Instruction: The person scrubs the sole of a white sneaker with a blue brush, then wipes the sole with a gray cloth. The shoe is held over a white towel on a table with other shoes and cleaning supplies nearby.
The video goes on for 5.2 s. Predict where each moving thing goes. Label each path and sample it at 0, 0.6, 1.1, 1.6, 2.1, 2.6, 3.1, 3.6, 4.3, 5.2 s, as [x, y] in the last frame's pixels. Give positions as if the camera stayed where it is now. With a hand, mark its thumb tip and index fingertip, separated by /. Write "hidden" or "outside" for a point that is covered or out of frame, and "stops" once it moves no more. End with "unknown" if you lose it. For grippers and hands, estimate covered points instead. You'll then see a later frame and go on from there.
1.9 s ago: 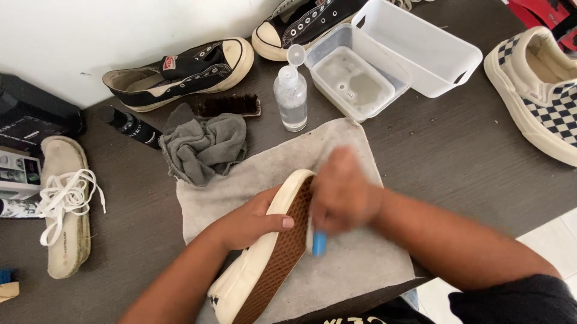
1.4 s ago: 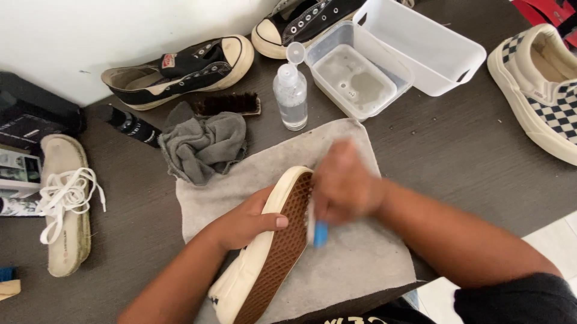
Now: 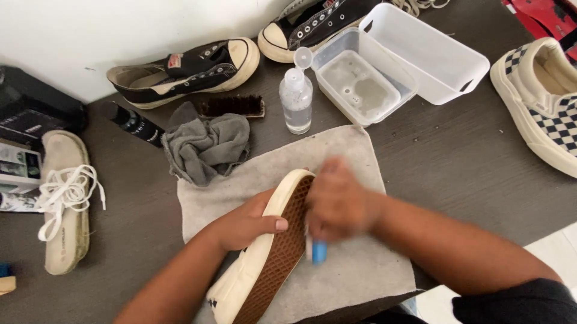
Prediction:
blue brush with white bristles: [317, 245] [317, 245] [320, 222] [313, 220] [318, 223] [314, 202] [305, 255] [319, 201] [321, 201] [318, 228]
left hand: [301, 223]/[316, 202] [294, 226]/[312, 200] [295, 223]/[313, 198] [299, 216]/[314, 201] [287, 206]/[312, 200] [284, 197]/[310, 192] [281, 194]/[309, 191] [278, 196]/[306, 187] [276, 197]/[307, 183] [277, 202]/[305, 188]
right hand: [309, 221]/[322, 222] [307, 218]/[321, 223] [316, 186]/[331, 188] [314, 182]/[327, 184] [315, 194]/[328, 194] [324, 167]/[328, 175] [300, 229]/[307, 225] [322, 166]/[330, 172] [327, 166]/[332, 172] [319, 195]/[329, 198]

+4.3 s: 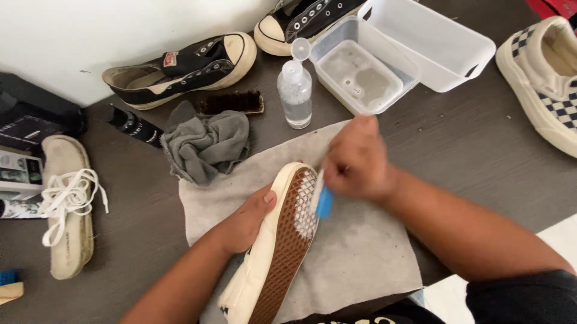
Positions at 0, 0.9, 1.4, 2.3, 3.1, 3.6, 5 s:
blue brush with white bristles: [323, 197] [321, 224] [318, 211] [318, 213] [308, 223] [307, 258] [303, 258]
left hand: [277, 194]/[307, 179] [278, 199]/[306, 184] [279, 197]/[308, 185] [280, 199]/[308, 190] [278, 192]/[307, 188] [283, 188]/[313, 185] [287, 188]/[315, 178]
right hand: [328, 161]/[333, 166] [321, 190]/[331, 193] [318, 169]/[336, 176] [320, 170]/[325, 179] [311, 185]/[320, 186] [297, 230]/[308, 223] [301, 225]/[303, 220]

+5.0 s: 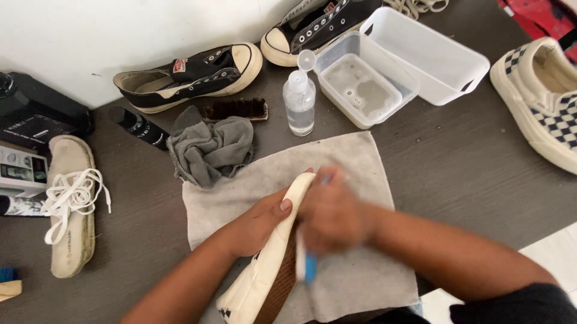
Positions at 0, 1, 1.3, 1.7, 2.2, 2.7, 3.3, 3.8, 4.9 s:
blue brush with white bristles: [307, 261] [318, 256] [319, 250] [319, 259] [329, 195] [310, 253] [309, 237] [311, 227] [321, 194]
left hand: [294, 191]/[321, 183] [290, 190]/[324, 191] [288, 194]/[318, 187] [287, 192]/[319, 188] [291, 192]/[323, 188] [289, 193]/[316, 192] [291, 201]/[314, 198] [293, 200]/[317, 196] [295, 198]/[320, 189]
right hand: [306, 229]/[308, 223] [305, 232]/[315, 229] [311, 221]/[323, 219] [306, 232]/[318, 228] [334, 160]/[342, 164] [299, 221]/[313, 221] [316, 202]/[321, 202] [297, 218]/[307, 219] [339, 155]/[343, 169]

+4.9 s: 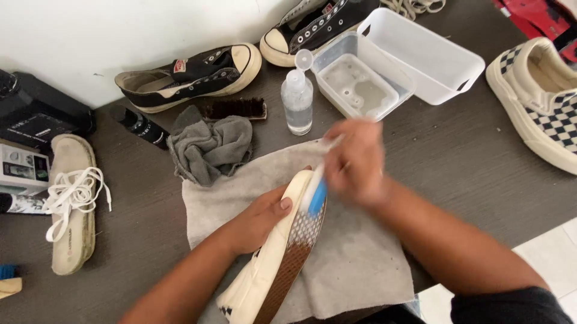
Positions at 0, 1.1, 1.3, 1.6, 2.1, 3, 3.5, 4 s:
blue brush with white bristles: [317, 193] [294, 252] [317, 196] [315, 203] [310, 227] [318, 206] [316, 219] [317, 230]
right hand: [334, 154]/[339, 168] [304, 206]/[311, 212] [325, 160]/[337, 170] [326, 162]/[323, 165] [315, 200]/[325, 198] [323, 170]/[336, 173] [310, 188]/[330, 190] [319, 196]/[332, 201]

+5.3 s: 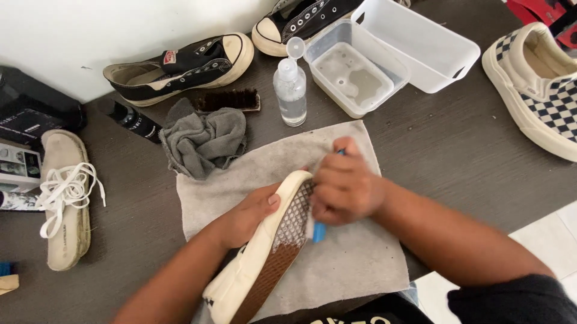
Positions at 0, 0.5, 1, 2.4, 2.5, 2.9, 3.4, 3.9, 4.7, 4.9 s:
white checkered sneaker with brown sole: [264, 248] [268, 250] [266, 251] [267, 248] [271, 247] [273, 245] [270, 245] [282, 243] [278, 241] [284, 242]
blue brush with white bristles: [317, 226] [331, 190] [321, 222] [307, 235] [318, 198] [316, 192] [300, 262] [312, 192] [305, 244] [314, 194]
left hand: [280, 201]/[307, 193] [289, 201]/[317, 192] [285, 200]/[310, 191] [286, 192]/[314, 190] [287, 194]/[316, 187] [294, 189]/[321, 186] [292, 185]/[314, 186] [295, 190]/[315, 175] [292, 187]/[313, 172] [293, 191]/[312, 167]
right hand: [313, 197]/[324, 198] [334, 158]/[349, 161] [317, 187]/[327, 192] [302, 196]/[317, 202] [324, 158]/[332, 166] [323, 156]/[333, 162] [291, 226]/[303, 229] [315, 155]/[326, 164] [307, 211]/[313, 205] [314, 159]/[327, 162]

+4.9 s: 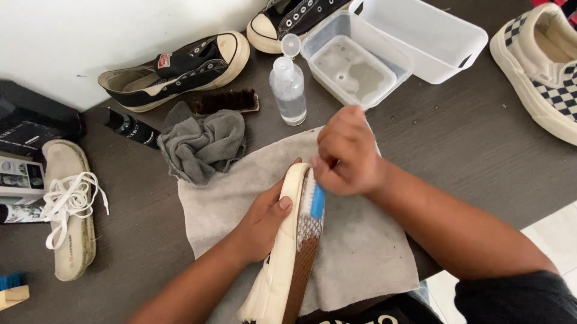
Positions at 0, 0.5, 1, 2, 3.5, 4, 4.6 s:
blue brush with white bristles: [316, 195] [307, 258] [316, 187] [317, 181] [314, 243] [320, 205] [325, 183]
left hand: [294, 194]/[313, 167] [285, 188]/[315, 182] [286, 200]/[302, 166] [292, 198]/[305, 164] [292, 210]/[310, 166] [294, 206]/[318, 183] [296, 205]/[315, 168]
right hand: [314, 159]/[328, 162] [293, 227]/[309, 224] [316, 148]/[326, 154] [319, 135]/[334, 148] [323, 196]/[316, 177] [331, 152]/[335, 166] [333, 132]/[337, 147]

